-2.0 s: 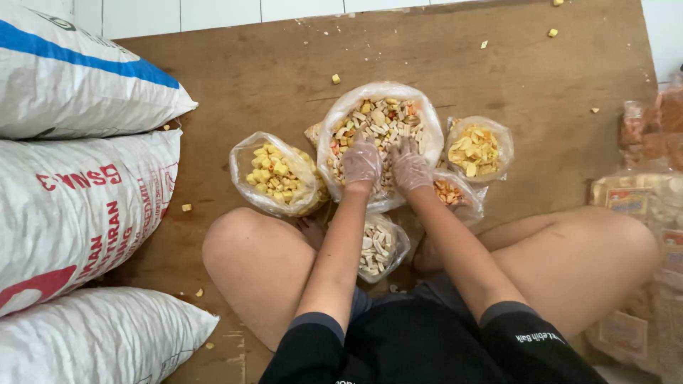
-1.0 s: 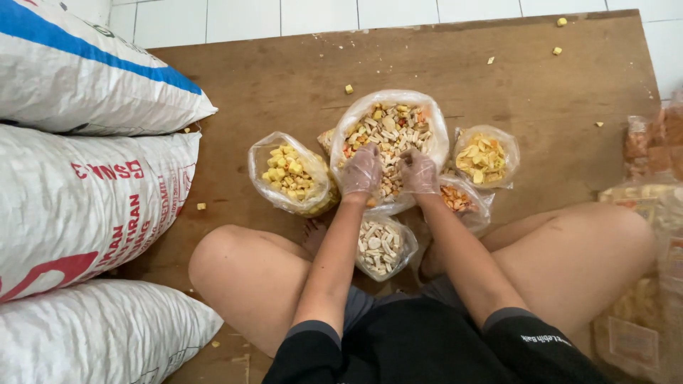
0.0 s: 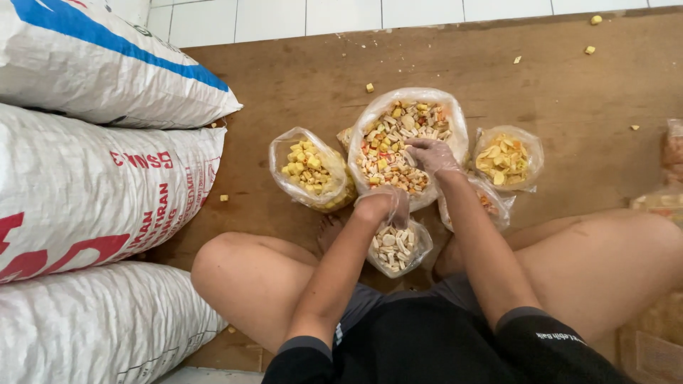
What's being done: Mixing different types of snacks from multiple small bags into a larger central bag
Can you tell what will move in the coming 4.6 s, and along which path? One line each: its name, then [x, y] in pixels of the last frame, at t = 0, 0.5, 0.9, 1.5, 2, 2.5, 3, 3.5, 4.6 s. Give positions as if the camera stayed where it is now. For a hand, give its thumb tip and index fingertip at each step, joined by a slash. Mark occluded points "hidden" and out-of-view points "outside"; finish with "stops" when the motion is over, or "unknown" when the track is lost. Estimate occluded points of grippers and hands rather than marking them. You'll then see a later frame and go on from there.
handful of white stick snacks: hidden hidden hidden hidden hidden hidden hidden [424, 159] [419, 141]
left hand: [405, 232]/[399, 219] [374, 170]/[376, 177] [392, 159]/[392, 160] [397, 159]/[398, 167] [411, 148]/[404, 144] [402, 147]/[396, 143] [392, 152]/[391, 146] [391, 151]/[391, 152] [397, 208]/[398, 210]
right hand: [406, 148]/[408, 140] [383, 231]/[377, 225] [374, 227]/[373, 221] [418, 159]/[417, 137] [423, 165]/[426, 151] [420, 169]/[419, 162] [414, 162]/[419, 158] [417, 160]/[420, 159] [427, 137]/[416, 141]

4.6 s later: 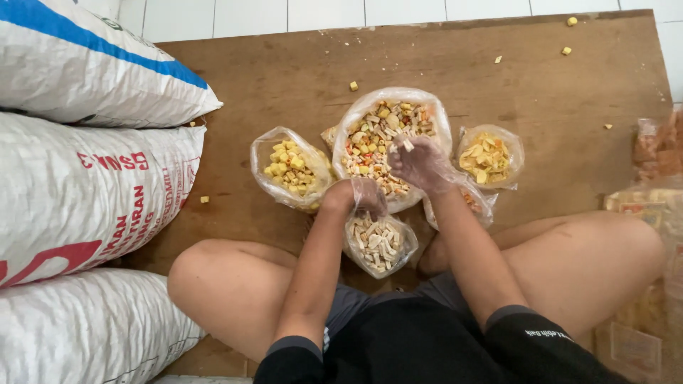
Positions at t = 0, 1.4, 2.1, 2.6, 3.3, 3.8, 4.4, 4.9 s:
handful of white stick snacks: hidden hidden hidden [403, 154] [392, 145] [388, 143] [370, 228] hidden
left hand: [383, 211]/[384, 213] [365, 166]/[366, 166] [362, 167]/[364, 169] [364, 166]/[366, 169] [363, 114]/[364, 115] [294, 132]/[289, 141] [345, 127]/[345, 135] [382, 166]/[379, 168]
right hand: [412, 140]/[401, 145] [397, 183]/[399, 172] [400, 173]/[403, 167] [397, 154]/[401, 159] [394, 128]/[387, 144] [387, 133]/[385, 140] [369, 240]/[368, 224] [395, 170]/[399, 150]

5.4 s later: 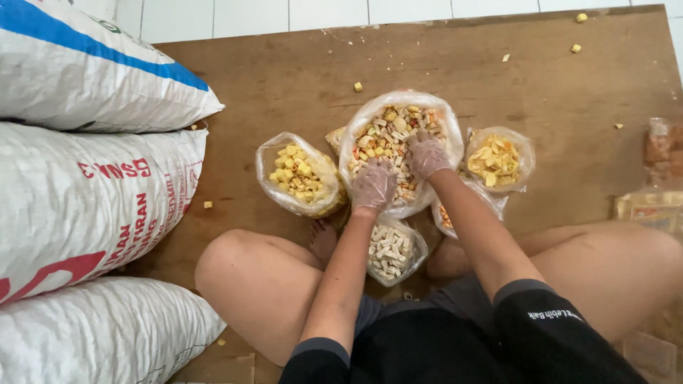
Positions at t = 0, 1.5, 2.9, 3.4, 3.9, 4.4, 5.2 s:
handful of white stick snacks: hidden [412, 153] [405, 180] hidden hidden hidden hidden
left hand: [395, 176]/[386, 169] [394, 161]/[392, 157] [389, 206]/[376, 205] [389, 170]/[383, 163] [382, 173]/[378, 172] [380, 173]/[381, 169] [380, 161]/[368, 146]
right hand: [409, 155]/[410, 140] [414, 148]/[406, 142] [411, 177]/[414, 184] [378, 261]/[375, 261] [368, 250]/[376, 244] [394, 181]/[390, 167] [388, 178]/[387, 177]

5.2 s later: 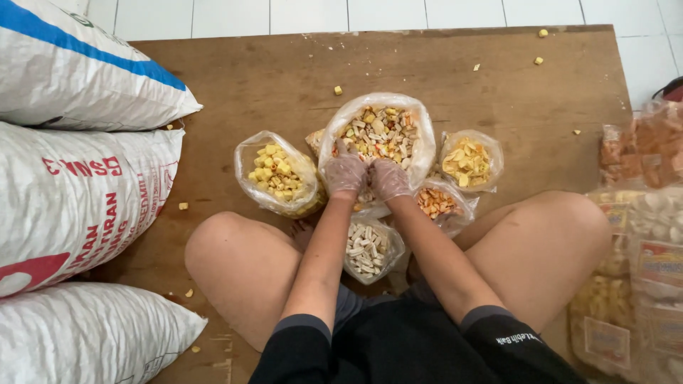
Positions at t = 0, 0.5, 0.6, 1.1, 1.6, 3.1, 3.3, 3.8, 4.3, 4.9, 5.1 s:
white oval cracker: hidden [354, 143] [358, 140] [384, 215] hidden hidden hidden hidden hidden hidden hidden
left hand: [364, 162]/[353, 148] [366, 153]/[356, 142] [366, 149]/[361, 144] [384, 217]/[385, 215] [370, 173]/[368, 166] [385, 174]/[386, 174] [379, 170]/[381, 166] [368, 230]/[366, 228] [357, 174]/[358, 166] [358, 153]/[360, 149] [362, 160]/[357, 158]
right hand: [372, 180]/[371, 178] [382, 154]/[386, 152] [385, 151]/[389, 148] [392, 142]/[396, 145] [386, 148]/[388, 147] [381, 188]/[385, 185] [381, 180]/[384, 178] [380, 179]/[380, 181] [362, 237]/[354, 235] [388, 174]/[389, 160] [379, 166]/[377, 157]

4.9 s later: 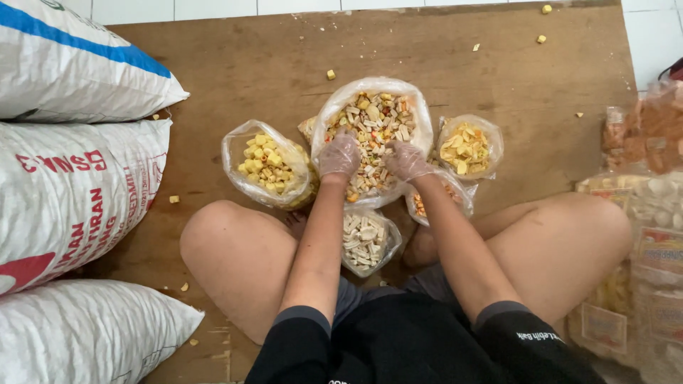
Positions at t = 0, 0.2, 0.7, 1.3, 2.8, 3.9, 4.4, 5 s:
left hand: [353, 143]/[355, 139] [357, 150]/[352, 148] [351, 158]/[353, 159] [359, 157]/[359, 151] [268, 126]/[276, 132] [381, 137]/[382, 127] [375, 122]/[374, 124] [395, 180]/[386, 177]
right hand: [384, 164]/[385, 150] [375, 156]/[373, 147] [355, 157]/[351, 146] [377, 153]/[377, 150] [317, 156]/[314, 145] [398, 154]/[399, 150] [395, 153]/[397, 148] [393, 151]/[396, 147]

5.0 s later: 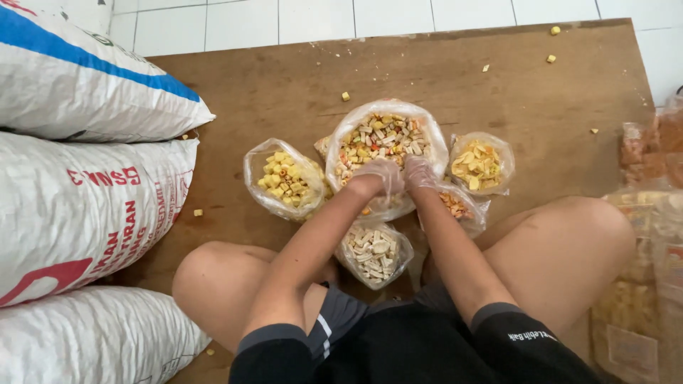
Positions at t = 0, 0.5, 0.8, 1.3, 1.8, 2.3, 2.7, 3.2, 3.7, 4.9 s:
left hand: [403, 190]/[395, 188] [416, 264]/[406, 258] [391, 200]/[386, 202] [374, 151]/[373, 150] [372, 142]/[379, 131] [368, 157]/[363, 161] [368, 163]/[376, 156] [359, 150]/[365, 147] [392, 225]/[398, 224] [377, 167]/[378, 166]
right hand: [403, 164]/[406, 159] [408, 161]/[407, 155] [414, 151]/[412, 146] [405, 159]/[403, 152] [405, 163]/[404, 155] [402, 164]/[402, 155] [394, 157]/[397, 151] [398, 152]/[402, 147] [402, 154]/[404, 155] [385, 191]/[397, 185]

